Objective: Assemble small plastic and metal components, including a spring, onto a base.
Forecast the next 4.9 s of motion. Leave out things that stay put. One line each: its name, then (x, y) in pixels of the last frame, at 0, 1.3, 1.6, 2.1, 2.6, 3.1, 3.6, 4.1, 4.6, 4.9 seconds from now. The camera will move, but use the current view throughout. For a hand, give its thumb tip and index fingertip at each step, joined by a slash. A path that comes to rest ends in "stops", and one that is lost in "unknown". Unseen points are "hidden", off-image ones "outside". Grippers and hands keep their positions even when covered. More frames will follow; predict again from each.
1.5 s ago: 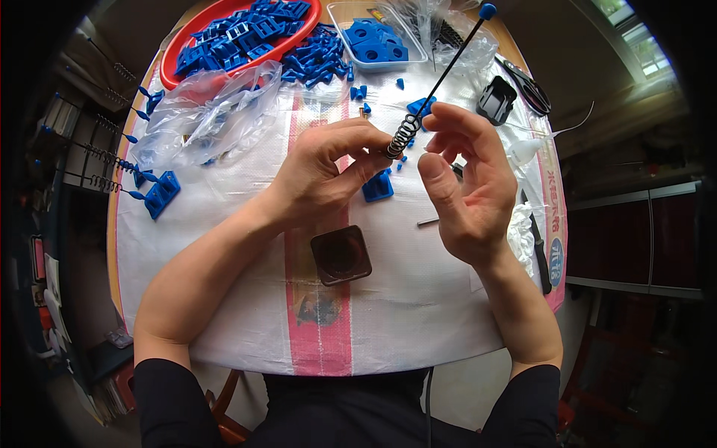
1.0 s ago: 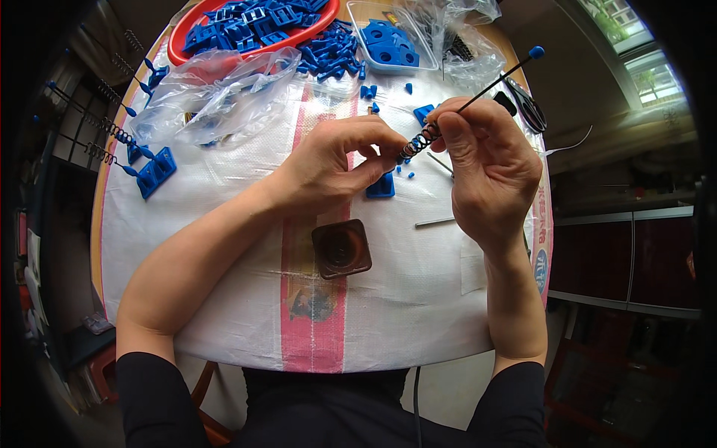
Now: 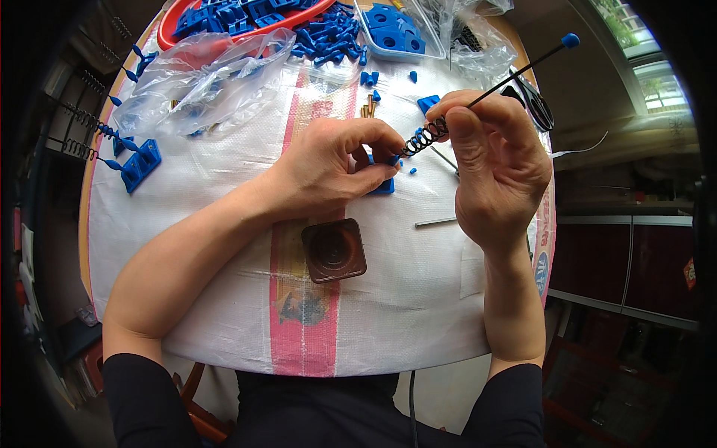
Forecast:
black coil spring antenna with blue base: (426, 137) (424, 137) (424, 139) (426, 137) (429, 136) (446, 143) (451, 147) stops
left hand: (390, 171)/(398, 159) (362, 160)/(389, 143) (383, 175)/(386, 158) (394, 175)/(396, 155) (391, 174)/(392, 160) (387, 176)/(394, 165) (391, 179)/(394, 169) stops
right hand: (443, 122)/(446, 109) (442, 123)/(441, 105) (441, 125)/(441, 106) (442, 122)/(441, 104) (450, 125)/(453, 88) (414, 173)/(409, 145) (415, 169)/(412, 156) (410, 178)/(410, 154) (410, 177)/(407, 158) (413, 177)/(407, 160)

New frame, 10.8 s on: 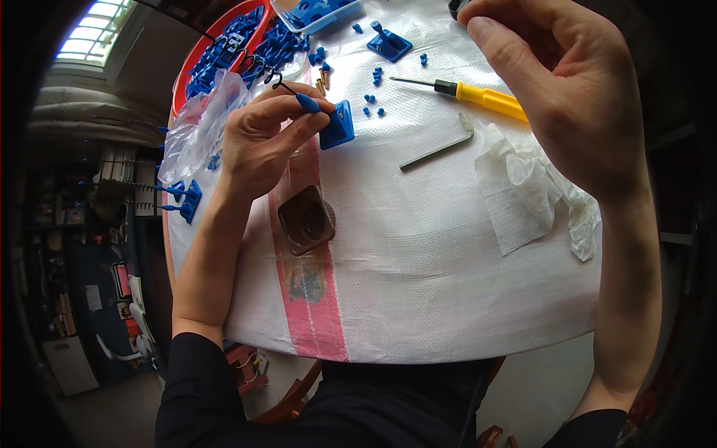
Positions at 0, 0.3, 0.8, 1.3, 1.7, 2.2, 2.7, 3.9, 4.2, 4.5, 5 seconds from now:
black coil spring antenna with blue base: (249, 62) (185, 55) (102, 196) (98, 239) (162, 132) (323, 60) (338, 75) (327, 74) (333, 71) (328, 73) (324, 72)
white glue bottle with thin nozzle: (530, 41) (530, 41) (530, 41) (530, 41) (530, 41) (530, 41) (530, 41) (530, 39) (541, 40) (538, 24) (555, 112)
left hand: (322, 124)/(328, 110) (279, 112)/(282, 93) (180, 197)/(180, 179) (169, 230)/(166, 215) (239, 155)/(239, 141) (346, 119)/(349, 109) (349, 131)/(353, 120) (323, 130)/(323, 97) (327, 128)/(334, 101) (330, 128)/(336, 107) (326, 122)/(331, 105)
right hand: (478, 31)/(471, 33) (415, 71)/(410, 69) (332, 163)/(319, 146) (354, 175)/(335, 155) (467, 119)/(451, 102) (496, 129)/(493, 120) (503, 122)/(500, 116) (526, 55)/(539, 40) (534, 43)/(544, 41) (542, 30)/(546, 27) (554, 127)/(564, 98)

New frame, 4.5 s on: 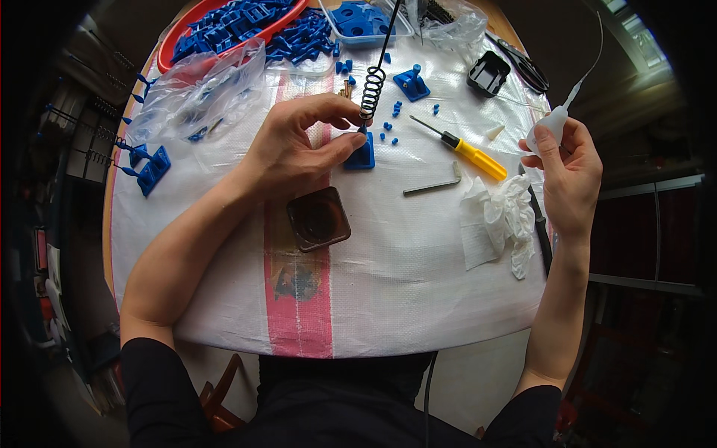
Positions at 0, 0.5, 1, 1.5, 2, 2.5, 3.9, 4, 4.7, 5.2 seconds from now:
black coil spring antenna with blue base: (372, 92) (370, 89) (369, 89) (364, 85) (369, 82) (370, 82) (368, 86) (367, 84) (363, 81) (362, 78)
white glue bottle with thin nozzle: (547, 130) (537, 186) (522, 209) (515, 208) (507, 206) (504, 205) (512, 208) (514, 207) (518, 204) (511, 205)
left hand: (354, 140)/(366, 123) (353, 133)/(364, 121) (355, 127)/(369, 114) (354, 122)/(365, 108) (360, 123)/(368, 106) (362, 122)/(369, 106) (361, 125)/(370, 112) (361, 124)/(371, 111) (361, 118)/(368, 115) (360, 113)/(367, 106)
right hand: (541, 126)/(541, 120) (523, 189)/(534, 171) (511, 218)/(524, 202) (503, 219)/(517, 201) (496, 216)/(511, 197) (493, 214)/(508, 193) (503, 216)/(518, 200) (505, 215)/(520, 199) (510, 213)/(525, 198) (502, 216)/(516, 199)

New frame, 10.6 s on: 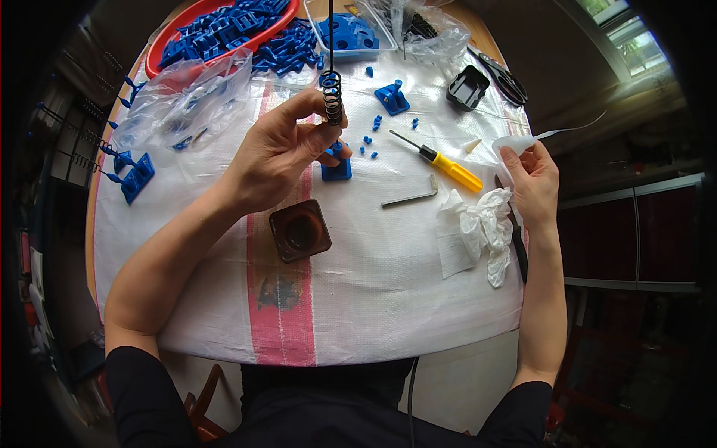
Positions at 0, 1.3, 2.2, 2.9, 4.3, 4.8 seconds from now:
black coil spring antenna with blue base: (333, 97) (343, 97) (347, 96) (356, 93) (347, 103) (350, 104)
white glue bottle with thin nozzle: (512, 149) (495, 143) (494, 141) (494, 144) hidden hidden
left hand: (336, 132)/(345, 126) (340, 134)/(349, 124) (343, 134)/(352, 123) (347, 132)/(359, 120) (343, 135)/(353, 125) (344, 135)/(353, 126)
right hand: (505, 146)/(507, 143) (488, 146)/(492, 141) (487, 146)/(493, 141) (572, 154)/(571, 157) (358, 48)/(354, 50) (362, 49)/(358, 52)

